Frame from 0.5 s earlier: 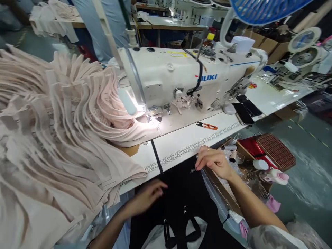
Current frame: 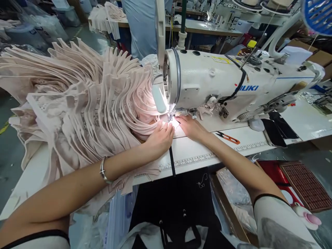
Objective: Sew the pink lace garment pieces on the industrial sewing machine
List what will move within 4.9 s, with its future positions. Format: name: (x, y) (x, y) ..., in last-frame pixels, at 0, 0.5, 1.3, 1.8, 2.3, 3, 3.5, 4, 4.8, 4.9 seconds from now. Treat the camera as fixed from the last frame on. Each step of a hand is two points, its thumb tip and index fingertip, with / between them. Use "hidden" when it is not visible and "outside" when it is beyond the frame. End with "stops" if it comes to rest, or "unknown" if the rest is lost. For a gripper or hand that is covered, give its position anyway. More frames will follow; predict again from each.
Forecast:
left hand: (168, 133)/(172, 130) (173, 130)/(174, 134) (160, 135)/(165, 138) (161, 130)/(166, 133) (162, 132)/(166, 138) (162, 133)/(165, 138) (162, 132)/(166, 138) (161, 132)/(166, 137) (176, 139)/(169, 135) (175, 132)/(169, 135)
right hand: (182, 124)/(173, 120) (181, 123)/(174, 121) (183, 123)/(172, 120) (182, 123)/(172, 121) (176, 124)/(178, 125) (175, 120)/(176, 122) (175, 121)/(176, 121) unknown

